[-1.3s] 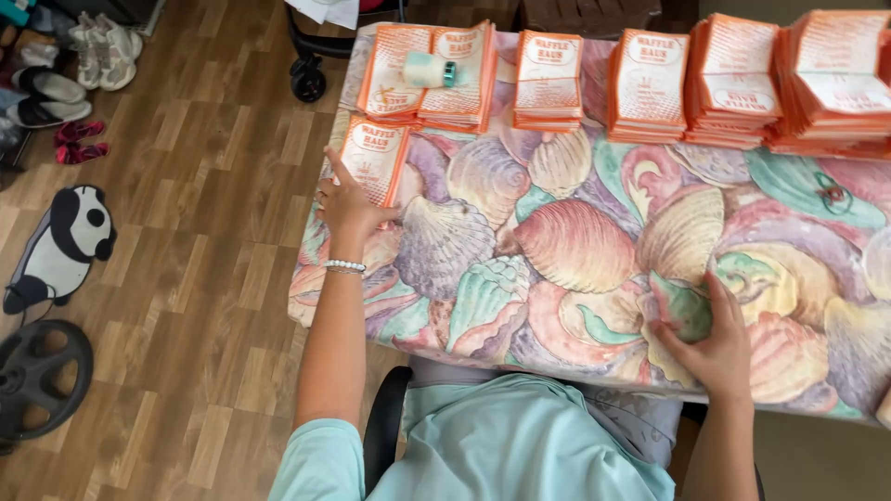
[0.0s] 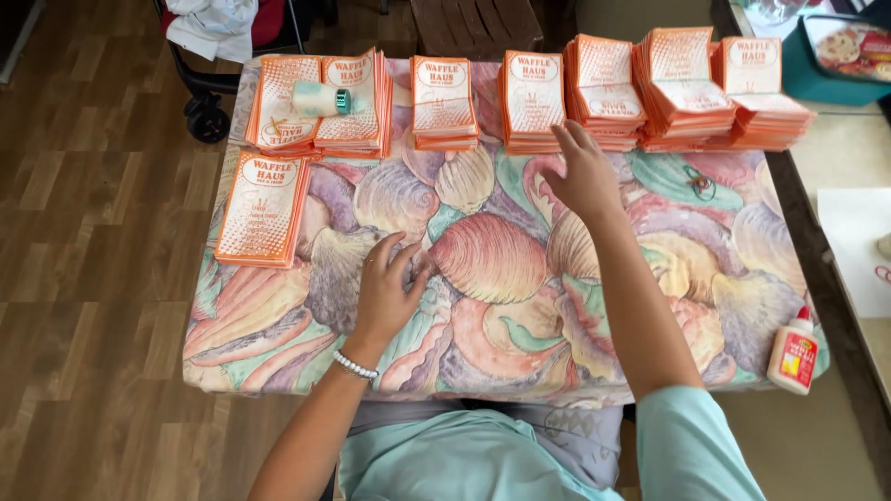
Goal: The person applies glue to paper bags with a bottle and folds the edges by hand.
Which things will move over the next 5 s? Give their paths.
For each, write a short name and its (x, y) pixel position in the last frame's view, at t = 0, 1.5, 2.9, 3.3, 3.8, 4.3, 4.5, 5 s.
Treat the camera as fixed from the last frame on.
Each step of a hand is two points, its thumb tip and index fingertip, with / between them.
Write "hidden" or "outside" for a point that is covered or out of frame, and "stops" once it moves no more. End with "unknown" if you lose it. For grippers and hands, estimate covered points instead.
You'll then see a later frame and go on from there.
left hand: (425, 272)/(420, 246) (459, 224)/(452, 203) (466, 220)/(454, 211) stops
right hand: (545, 173)/(554, 128) (523, 138)/(525, 137) (478, 262)/(473, 256) (540, 143)/(540, 134) (556, 107)/(551, 108) (517, 188)/(518, 165) (544, 147)/(546, 142) (550, 128)/(550, 131)

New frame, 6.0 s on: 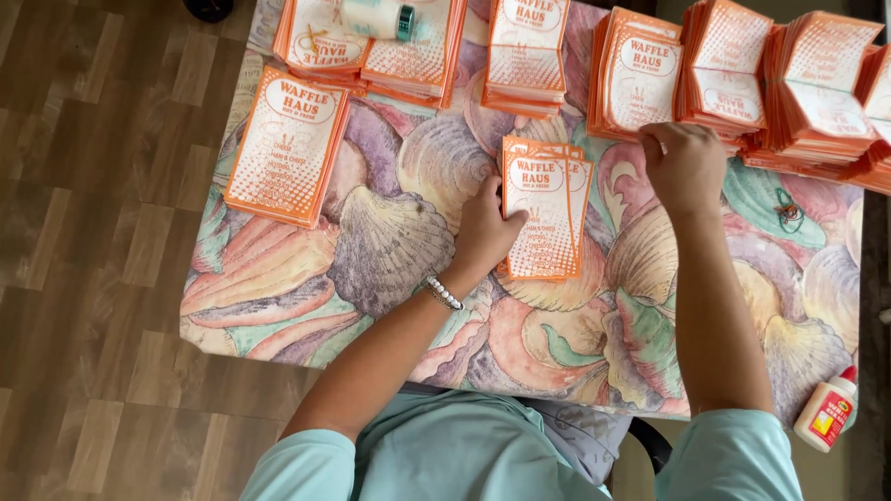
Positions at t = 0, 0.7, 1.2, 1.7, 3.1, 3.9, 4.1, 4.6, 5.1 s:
small stack of orange and white paper bags: (543, 210) (542, 206) (540, 208) (540, 212) (603, 261) (609, 265) (595, 344) (614, 211) (606, 160)
left hand: (533, 214)/(506, 180) (529, 210)/(507, 184) (524, 179)/(512, 190) (527, 211)/(511, 191) (560, 223)/(553, 183) (574, 226)/(580, 237) (591, 371)/(593, 298) (567, 215)/(558, 198) (554, 184)/(541, 178)
right hand: (645, 137)/(643, 134) (607, 157)/(628, 119) (588, 226)/(580, 223) (635, 131)/(634, 126) (637, 278)/(697, 238) (633, 283)/(657, 249) (638, 336)/(648, 287) (649, 236)/(677, 212) (579, 178)/(584, 166)

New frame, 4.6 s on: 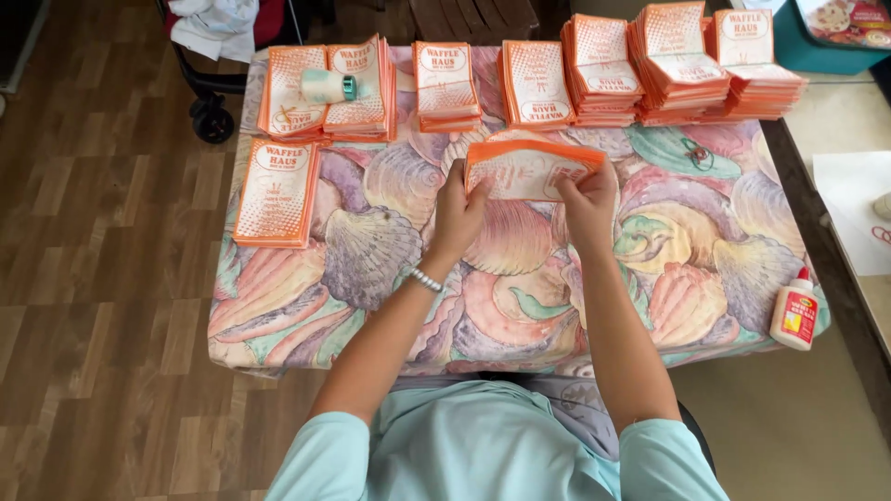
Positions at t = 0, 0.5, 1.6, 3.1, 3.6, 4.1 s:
small stack of orange and white paper bags: (532, 171) (514, 135) (499, 147) (508, 162) stops
Waffle Haus paper bag: hidden hidden hidden hidden (603, 268) (628, 263)
left hand: (490, 178)/(481, 169) (483, 165)/(473, 163) (488, 165)/(474, 162) (539, 265)/(542, 255) (532, 294)/(530, 290) (489, 286)/(484, 273)
right hand: (570, 186)/(581, 159) (495, 151)/(494, 140) (569, 160)/(568, 156) (583, 255)/(600, 230) (606, 277)/(619, 302) (553, 274)/(572, 244)

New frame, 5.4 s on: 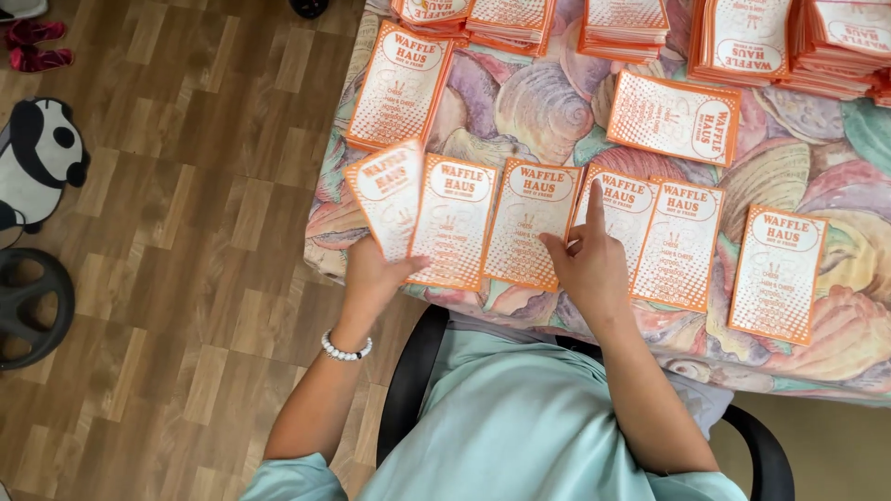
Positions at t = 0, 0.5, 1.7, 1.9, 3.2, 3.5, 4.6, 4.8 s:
white glue bottle with red tip: outside outside outside outside outside outside (781, 312) (795, 310)
Waffle Haus paper bag: (778, 274) (778, 274) (778, 274) (778, 274) (808, 289) (787, 290) (764, 269) (765, 267)
Waffle Haus paper bag: (388, 198) (348, 197) (400, 89) stops
left hand: (428, 261)/(405, 233) (383, 230)/(362, 219) (663, 135)/(701, 83) (652, 156)/(679, 116) (783, 315)/(787, 309) (744, 294)/(742, 288) (672, 310)/(698, 294) (668, 309)/(697, 292)
right hand: (548, 239)/(599, 186) (562, 264)/(575, 232) (788, 307)/(833, 300) (782, 307)/(828, 301) outside outside (858, 300)/(780, 274) (871, 318)/(790, 285)

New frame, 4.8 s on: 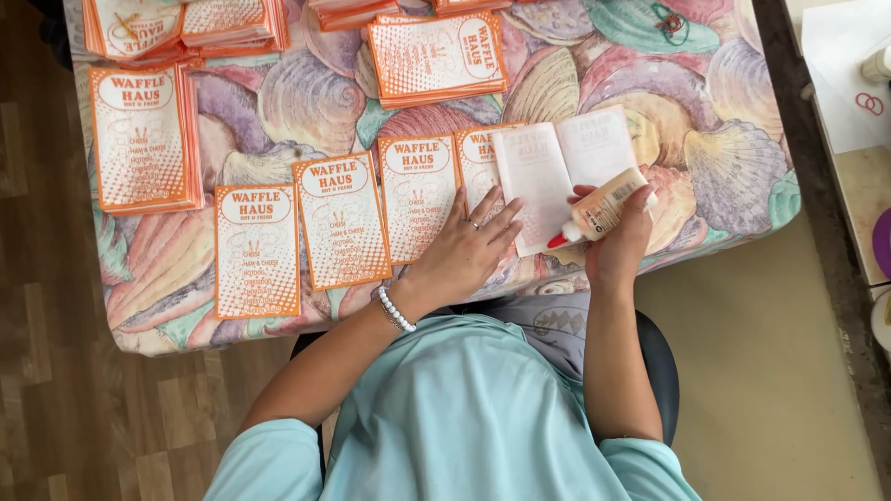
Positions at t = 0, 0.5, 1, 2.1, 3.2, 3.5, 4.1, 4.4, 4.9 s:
white glue bottle with red tip: (604, 207) (598, 248) (566, 239) (637, 226) (704, 211) (717, 211) (565, 231) (563, 219) (548, 190)
Waffle Haus paper bag: (569, 178) (569, 177) (570, 177) (568, 177) (562, 177) (563, 178) (557, 177) stops
left hand: (503, 251)/(522, 224) (497, 278)/(518, 254) (495, 279)/(519, 256) (494, 279)/(515, 257) (494, 279)/(512, 255) stops
right hand: (651, 193)/(594, 187) (567, 254)/(593, 236) (548, 235)/(572, 227) (630, 216)/(652, 207) (707, 196)/(723, 205) (718, 193)/(735, 202) (554, 228)/(574, 218) (550, 217)/(574, 203) (541, 189)/(563, 177)

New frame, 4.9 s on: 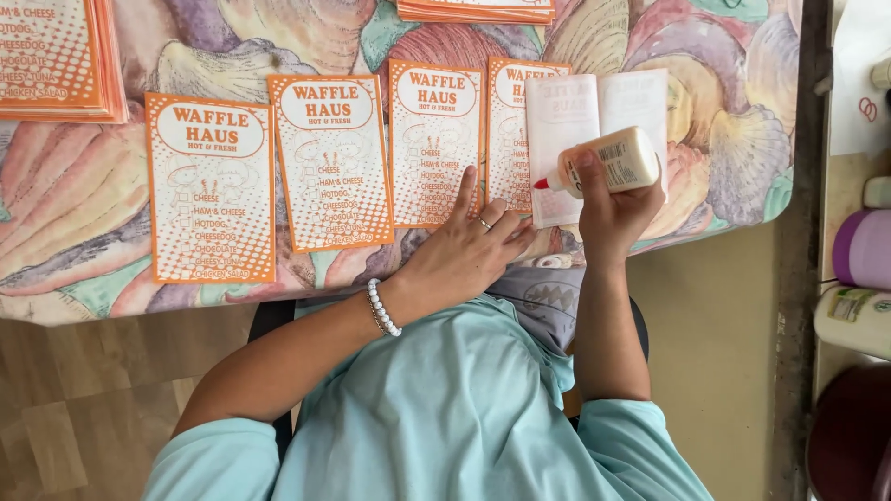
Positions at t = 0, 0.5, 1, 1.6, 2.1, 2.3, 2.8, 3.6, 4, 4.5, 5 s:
white glue bottle with red tip: (604, 164) (604, 123) (603, 71) (600, 37) (808, 116) (815, 165) (772, 165) (829, 187) stops
Waffle Haus paper bag: (597, 147) (599, 149) (600, 149) (599, 143) (612, 149) (620, 146) (622, 138) (589, 219) (634, 250) (610, 263) (618, 276)
left hand: (509, 251)/(531, 230) (509, 255)/(532, 230) (511, 255)/(534, 229) (513, 249)/(533, 231) (533, 249)/(544, 232) (613, 155)/(649, 121) (606, 110)/(680, 40) (508, 167)/(596, 119) (651, 205)/(651, 186) (618, 205)/(614, 191) (621, 220)/(625, 215)
right hand: (581, 157)/(607, 146) (581, 114)/(609, 105) (580, 65)/(607, 56) (579, 22)/(603, 29) (838, 113)/(840, 91) (809, 161)/(821, 155) (782, 163)/(821, 191) (662, 223)/(787, 129) (645, 248)/(818, 141) (654, 232)/(787, 155) (661, 235)/(776, 159)

